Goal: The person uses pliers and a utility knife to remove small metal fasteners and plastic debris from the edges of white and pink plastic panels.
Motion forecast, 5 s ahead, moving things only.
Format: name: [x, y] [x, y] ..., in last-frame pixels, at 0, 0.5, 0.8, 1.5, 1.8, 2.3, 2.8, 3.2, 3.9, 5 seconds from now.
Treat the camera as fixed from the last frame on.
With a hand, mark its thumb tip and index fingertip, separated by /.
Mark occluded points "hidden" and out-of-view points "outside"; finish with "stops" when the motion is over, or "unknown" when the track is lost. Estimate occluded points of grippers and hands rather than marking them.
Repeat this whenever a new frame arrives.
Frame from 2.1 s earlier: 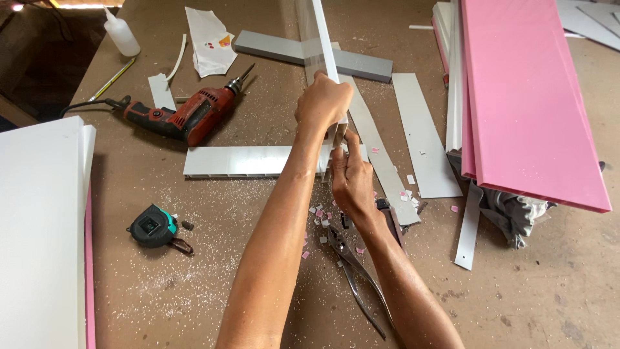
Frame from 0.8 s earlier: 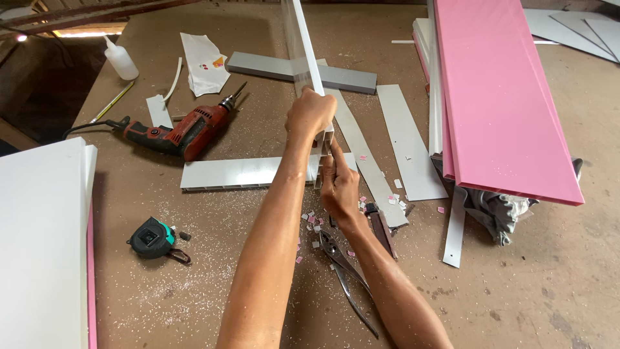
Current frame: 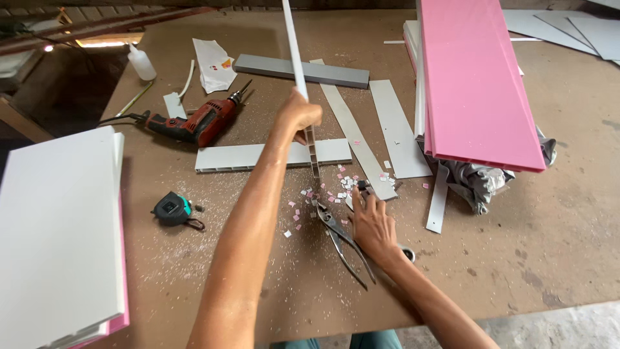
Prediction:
white hollow plastic panel: [299, 78] [292, 104] [315, 102] [394, 98] [467, 99] [452, 89] [460, 78] [463, 76] [468, 69] [468, 69]
silver utility knife: [387, 238] [379, 235] [379, 235] [379, 235] [379, 235] [379, 235] [379, 235] [379, 235] [534, 236] [581, 206]
left hand: [315, 127]/[296, 97] [274, 163]/[252, 137] [274, 189]/[266, 160] [345, 183]/[335, 154] [402, 182]/[393, 158] [412, 165]/[404, 146] [427, 149]/[414, 132] [439, 147]/[407, 127] [464, 173]/[484, 139] [441, 160]/[486, 135]
right hand: [354, 219]/[358, 194] [350, 188]/[347, 185] [357, 188]/[351, 175] [458, 186]/[453, 154] [531, 231]/[529, 172] [506, 223]/[508, 206] [506, 208]/[495, 187] [385, 241]/[401, 211] [517, 226]/[519, 203] [521, 184]/[531, 156]

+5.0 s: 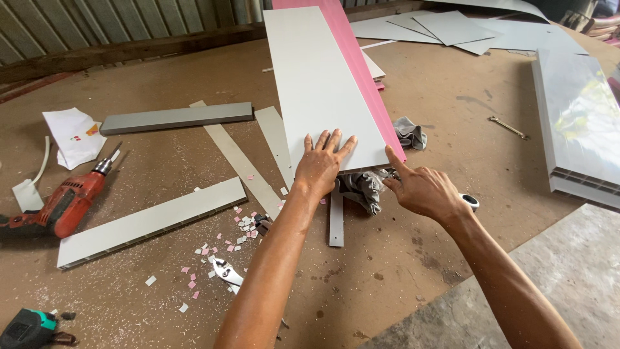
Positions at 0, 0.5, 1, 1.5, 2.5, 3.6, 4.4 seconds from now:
silver utility knife: [434, 190] [434, 189] [435, 187] [435, 187] [356, 248] stops
left hand: [326, 175]/[354, 143] [329, 175]/[355, 143] [329, 175]/[355, 142] [327, 175]/[354, 142] [376, 166]/[367, 148] [285, 180]/[325, 149] [298, 178]/[329, 146]
right hand: [386, 183]/[389, 154] [387, 184]/[388, 152] [387, 183]/[387, 153] [386, 182]/[387, 152] [346, 248]/[355, 231] [559, 171]/[540, 174] [514, 217]/[543, 189]

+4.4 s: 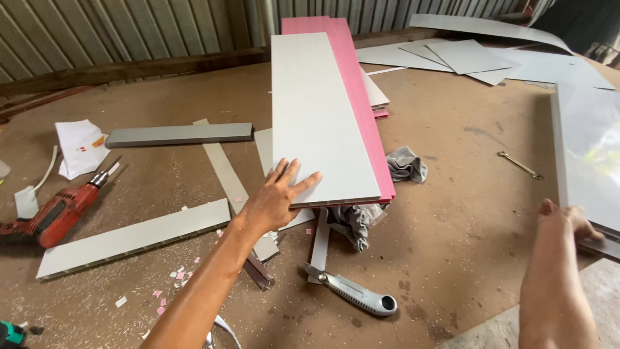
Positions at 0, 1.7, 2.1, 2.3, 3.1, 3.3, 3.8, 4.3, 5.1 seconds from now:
white hollow plastic panel: [317, 116] [169, 137] [126, 137] [122, 152] [130, 167] [111, 165] [112, 169] [131, 152] [138, 151]
metal pliers: [219, 330] [219, 330] [219, 330] [219, 330] [219, 330] [219, 330] [219, 330] [242, 308] [212, 277]
left hand: [287, 208]/[320, 178] [23, 255]/[107, 235] [65, 240]/[109, 245] [70, 247]/[110, 245] [131, 217]/[147, 214] [106, 228]/[110, 195] [133, 226]/[107, 190] [160, 208]/[140, 174] [168, 198]/[145, 173]
right hand: [523, 268]/[558, 238] [211, 23]/outside [110, 155]/[126, 111] [114, 183]/[123, 118] [119, 217]/[119, 160] [114, 210]/[120, 158] [176, 309]/[195, 269] [259, 312]/[256, 333] [205, 286]/[203, 294]

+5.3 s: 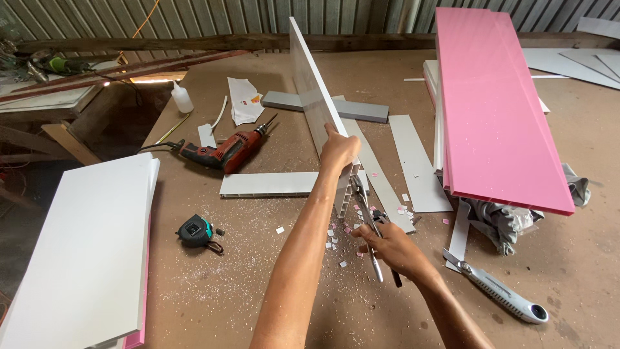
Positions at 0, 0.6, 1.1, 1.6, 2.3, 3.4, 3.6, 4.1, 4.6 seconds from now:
silver utility knife: [500, 291] [500, 291] [500, 291] [500, 291] [500, 291] [500, 291] [500, 291] [500, 291] [490, 281]
metal pliers: [371, 227] [370, 224] [364, 216] [369, 216] [360, 211] [387, 225] [380, 252] [357, 274] [359, 279]
left hand: [357, 153]/[329, 130] [355, 154]/[328, 131] [348, 149]/[323, 129] [352, 146]/[325, 126] [351, 148]/[326, 128] [353, 141]/[331, 124] [347, 144]/[326, 125] stops
right hand: [358, 228]/[354, 240] [351, 221]/[355, 245] [346, 207]/[353, 237] [353, 209]/[359, 238] [351, 209]/[362, 233] [370, 226]/[383, 259] [367, 262]/[390, 282] [362, 296]/[381, 288] [482, 284]/[502, 282]

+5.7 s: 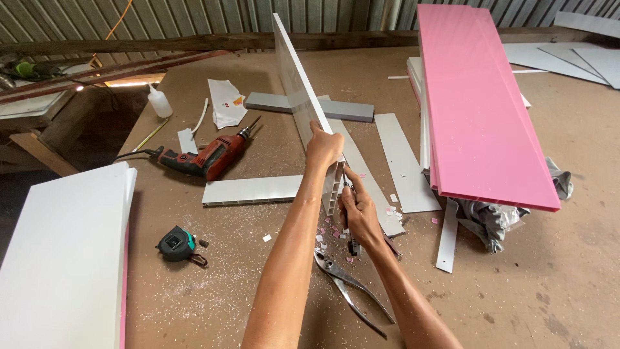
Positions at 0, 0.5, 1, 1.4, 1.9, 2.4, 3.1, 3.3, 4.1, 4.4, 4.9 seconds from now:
silver utility knife: [350, 213] [348, 211] [349, 215] [353, 215] [349, 210] [351, 218] [354, 209] [348, 198] [349, 215] [347, 216] [341, 205]
left hand: [337, 145]/[313, 128] [336, 145]/[314, 128] [338, 146]/[315, 127] [339, 146]/[316, 127] [336, 150]/[317, 130] [337, 158]/[309, 131] [333, 156]/[306, 129] [332, 156]/[306, 130] [338, 157]/[310, 129] [338, 155]/[311, 130] [330, 144]/[309, 122]
right hand: [347, 193]/[343, 176] [345, 193]/[341, 174] [346, 192]/[341, 175] [348, 188]/[343, 174] [347, 190]/[339, 175] [345, 194]/[335, 176] [334, 194]/[333, 173] [335, 194]/[334, 173] [342, 190]/[338, 174] [342, 191]/[339, 175] [336, 182]/[330, 167]

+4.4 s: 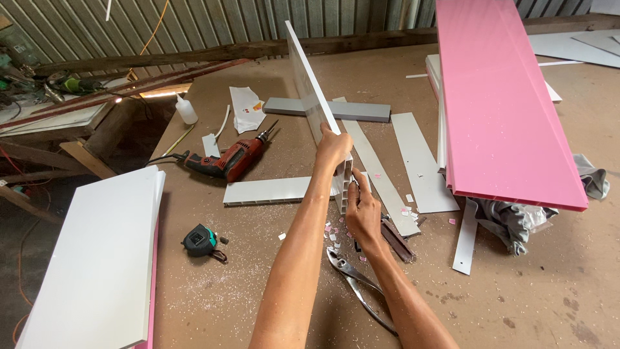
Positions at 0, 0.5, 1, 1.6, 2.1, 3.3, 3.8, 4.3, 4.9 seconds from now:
silver utility knife: [355, 211] [351, 202] [345, 201] [350, 199] [348, 198] [346, 198] [343, 186] [342, 180] [349, 198]
left hand: [349, 153]/[324, 130] [341, 143]/[322, 122] stops
right hand: [354, 188]/[351, 173] [347, 180]/[342, 166] [346, 183]/[338, 166] [346, 175]/[341, 167] [346, 173]/[342, 164] [343, 177]/[339, 164] [340, 179]/[341, 163] [340, 181]/[342, 162] [347, 173]/[344, 160]

